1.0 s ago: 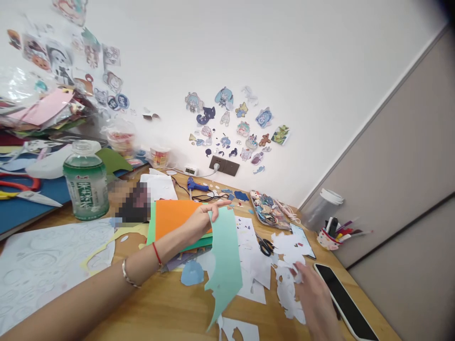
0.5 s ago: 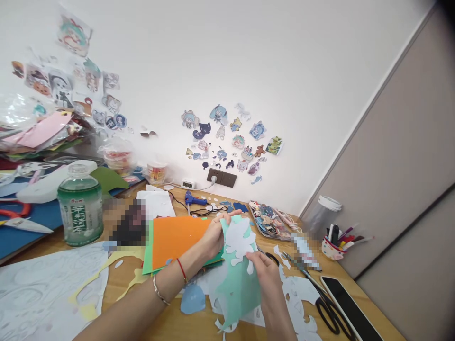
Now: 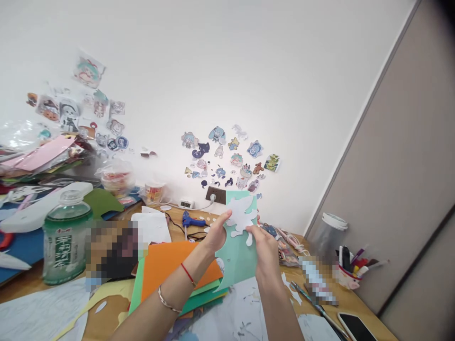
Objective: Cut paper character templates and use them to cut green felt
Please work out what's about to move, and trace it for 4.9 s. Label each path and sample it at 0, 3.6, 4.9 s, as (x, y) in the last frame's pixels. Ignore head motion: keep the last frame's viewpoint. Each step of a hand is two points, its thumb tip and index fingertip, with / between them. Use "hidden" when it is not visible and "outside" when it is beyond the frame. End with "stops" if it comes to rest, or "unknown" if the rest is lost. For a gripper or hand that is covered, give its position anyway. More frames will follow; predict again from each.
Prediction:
mint green felt sheet: (238, 248) (220, 238) (225, 238)
white paper character template: (241, 216) (230, 199) (232, 210)
left hand: (232, 205)/(237, 205) (217, 190)/(228, 193) (225, 200)/(228, 199)
right hand: (247, 226)/(246, 229) (236, 214)/(236, 215) (247, 207)/(247, 200)

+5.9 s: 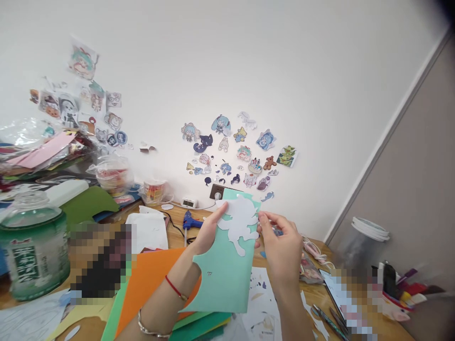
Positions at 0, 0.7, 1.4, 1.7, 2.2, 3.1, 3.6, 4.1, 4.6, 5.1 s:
mint green felt sheet: (227, 259) (232, 259) (268, 219) (269, 218) (266, 219) (277, 222) (285, 238) (283, 249) (255, 278) (256, 269)
white paper character template: (240, 223) (241, 220) (295, 204) (296, 204) (292, 203) (300, 204) (302, 209) (291, 215) (248, 230) (245, 228)
left hand: (229, 204)/(244, 206) (230, 204)/(242, 204) (222, 210)/(245, 202) (246, 215)/(241, 199) (244, 220)/(244, 211) (235, 216)/(234, 221) (252, 253)/(250, 257) (249, 227)/(252, 243) (252, 224)/(251, 224) (247, 220)/(245, 221)
right hand: (262, 214)/(260, 216) (259, 215)/(257, 220) (304, 219)/(304, 221) (307, 219)/(309, 222) (304, 216)/(306, 220) (314, 217)/(318, 219) (320, 218)/(324, 220) (305, 219)/(310, 222) (263, 223)/(263, 228) (259, 231)/(263, 237)

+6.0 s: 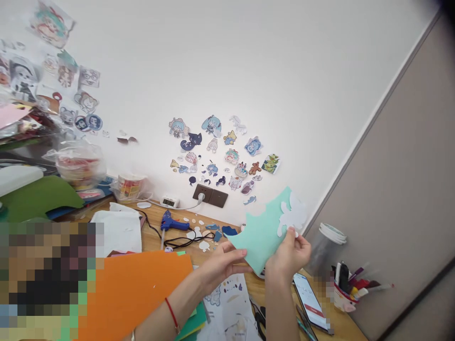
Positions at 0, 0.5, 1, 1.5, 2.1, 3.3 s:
mint green felt sheet: (264, 232) (244, 211) (255, 213) (254, 212) (250, 218) (289, 320)
white paper character template: (292, 214) (266, 208) (233, 217) (235, 221) (285, 231) (334, 292)
left hand: (249, 250)/(250, 247) (225, 222)/(228, 217) (226, 221)/(231, 214) (225, 222)/(230, 214) (224, 224)/(227, 216) (248, 308)/(276, 300)
right hand: (292, 227)/(295, 234) (274, 220)/(276, 225) (251, 222)/(253, 227) (254, 225)/(253, 227) (292, 223)/(296, 229) (358, 294)/(365, 281)

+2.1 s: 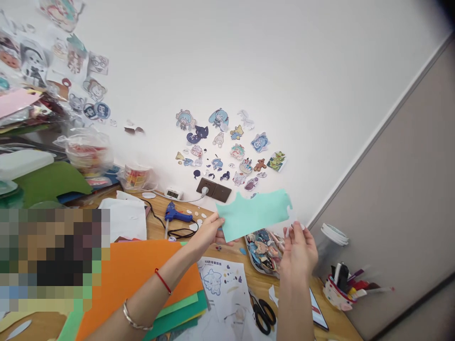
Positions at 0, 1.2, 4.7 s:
mint green felt sheet: (255, 213) (285, 313) outside
white paper character template: (291, 228) (340, 290) (277, 339)
left hand: (228, 218)/(231, 210) (249, 299)/(276, 294) unknown
right hand: (297, 221)/(300, 227) (362, 294)/(369, 282) (182, 305)/(181, 261)

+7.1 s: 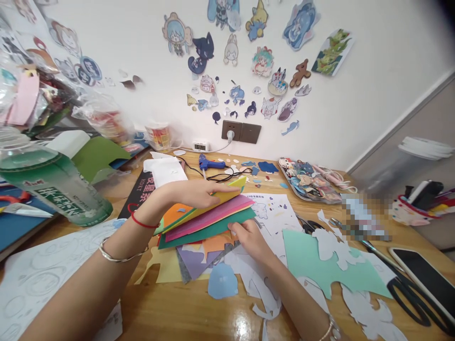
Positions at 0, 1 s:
left hand: (218, 201)/(242, 191) (217, 210)/(238, 199)
right hand: (231, 225)/(242, 235) (231, 221)/(232, 229)

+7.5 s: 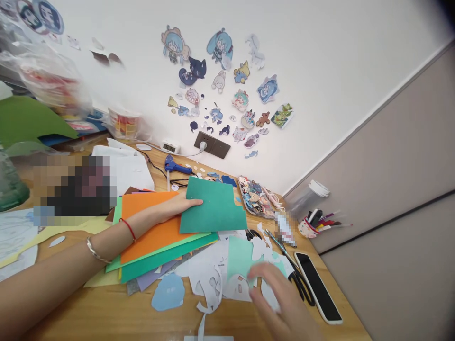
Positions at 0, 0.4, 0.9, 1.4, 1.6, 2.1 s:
white paper character template: (263, 251) (263, 244) (237, 224) (205, 207) stops
dark green felt sheet: (212, 207) (213, 207) (213, 219) (213, 217) (212, 217) (216, 217)
left hand: (207, 200)/(206, 194) (207, 199)/(205, 194) (207, 197)/(210, 202) (198, 184)/(213, 199) (206, 193)/(211, 202) (205, 195)/(209, 201)
right hand: (250, 275)/(250, 260) (255, 248)/(258, 238) (246, 210)/(246, 211) (211, 195)/(212, 197) (212, 195)/(214, 196) (261, 224)/(262, 221)

